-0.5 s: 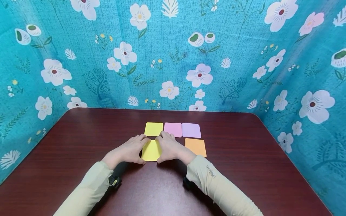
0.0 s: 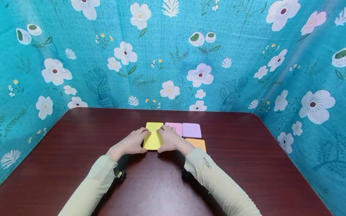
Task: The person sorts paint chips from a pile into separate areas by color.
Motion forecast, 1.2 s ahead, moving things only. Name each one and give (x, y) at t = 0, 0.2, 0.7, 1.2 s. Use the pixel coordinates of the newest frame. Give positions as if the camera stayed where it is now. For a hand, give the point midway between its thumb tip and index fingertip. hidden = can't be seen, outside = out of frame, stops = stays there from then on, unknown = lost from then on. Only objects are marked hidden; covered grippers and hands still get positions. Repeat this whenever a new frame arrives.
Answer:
yellow square paint chip: (152, 140) (153, 138) (154, 131) (153, 129)
left hand: (151, 142) (151, 139) (152, 133) (152, 130)
right hand: (160, 142) (160, 139) (161, 132) (160, 130)

